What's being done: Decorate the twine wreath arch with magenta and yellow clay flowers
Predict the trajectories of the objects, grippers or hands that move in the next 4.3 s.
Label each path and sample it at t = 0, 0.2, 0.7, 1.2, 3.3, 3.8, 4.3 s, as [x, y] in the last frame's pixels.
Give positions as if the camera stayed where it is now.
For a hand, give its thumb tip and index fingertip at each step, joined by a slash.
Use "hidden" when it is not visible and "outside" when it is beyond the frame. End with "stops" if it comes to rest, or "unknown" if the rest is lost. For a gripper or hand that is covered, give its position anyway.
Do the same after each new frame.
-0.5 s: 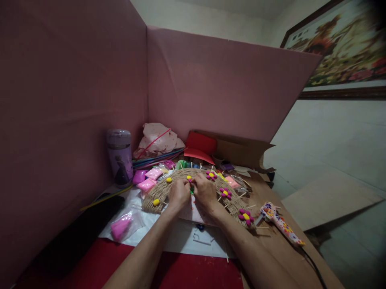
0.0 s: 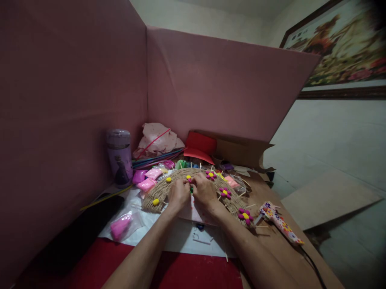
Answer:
left hand: [188, 184]/[192, 186] [188, 185]/[192, 186] [188, 184]/[192, 185] [190, 171]/[195, 178] [193, 170]/[194, 181] [183, 176]/[182, 173] [179, 181]/[180, 177]

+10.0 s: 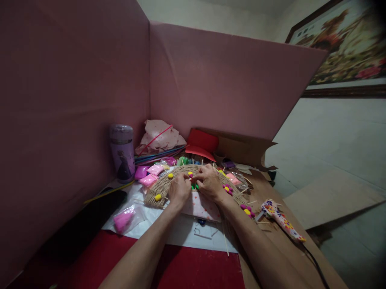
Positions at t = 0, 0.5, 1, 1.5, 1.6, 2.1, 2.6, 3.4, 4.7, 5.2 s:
right hand: [196, 178]/[192, 181] [196, 178]/[192, 181] [197, 178]/[192, 179] [193, 172]/[196, 176] [193, 171]/[196, 175] [192, 170]/[197, 175] [191, 169]/[197, 175] [197, 180]/[194, 181] [197, 182]/[194, 182] [194, 186]/[191, 182]

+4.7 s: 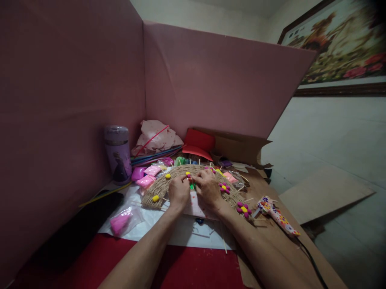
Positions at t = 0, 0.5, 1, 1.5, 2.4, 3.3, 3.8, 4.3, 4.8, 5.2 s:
magenta clay lump: hidden hidden hidden hidden [199, 190] [199, 193] [200, 195] [199, 194] [197, 196] [189, 186]
left hand: [187, 179]/[190, 177] [182, 177]/[185, 173] [181, 176]/[183, 173] [188, 177]/[188, 174] [203, 193]/[198, 187] [203, 192]/[195, 191] [203, 194]/[197, 193] [200, 189]/[196, 190] [201, 191]/[195, 190] [193, 181]/[192, 183]
right hand: [195, 182]/[191, 182] [192, 186]/[189, 182] [193, 184]/[188, 178] [202, 177]/[196, 171] [204, 191]/[202, 192] [200, 196]/[197, 194] [200, 197]/[199, 198] [198, 196]/[197, 194] [198, 197]/[197, 197] [209, 188]/[207, 190]

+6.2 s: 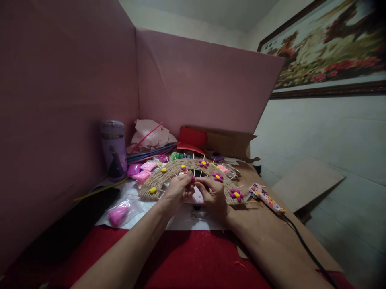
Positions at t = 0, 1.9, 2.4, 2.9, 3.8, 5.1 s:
magenta clay lump: [193, 181] [183, 174] hidden hidden [194, 181] [189, 180]
left hand: [195, 170]/[194, 180] [183, 171]/[181, 172] [206, 181]/[203, 191] [206, 192]/[206, 188] [197, 171]/[197, 177] [192, 177]/[190, 174]

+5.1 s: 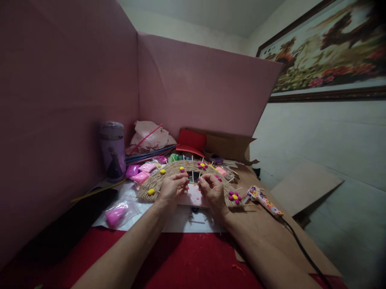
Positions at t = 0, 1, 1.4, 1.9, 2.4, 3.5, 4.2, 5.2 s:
magenta clay lump: [187, 182] [194, 181] stops
left hand: [190, 179]/[188, 176] [197, 183]/[195, 184] [196, 178]/[192, 187] stops
right hand: [200, 179]/[200, 182] [196, 180]/[194, 179] [194, 183]/[191, 178] [195, 183]/[192, 179] [195, 183]/[191, 176] [195, 183]/[192, 181] [195, 183]/[193, 178] [195, 184]/[193, 182]

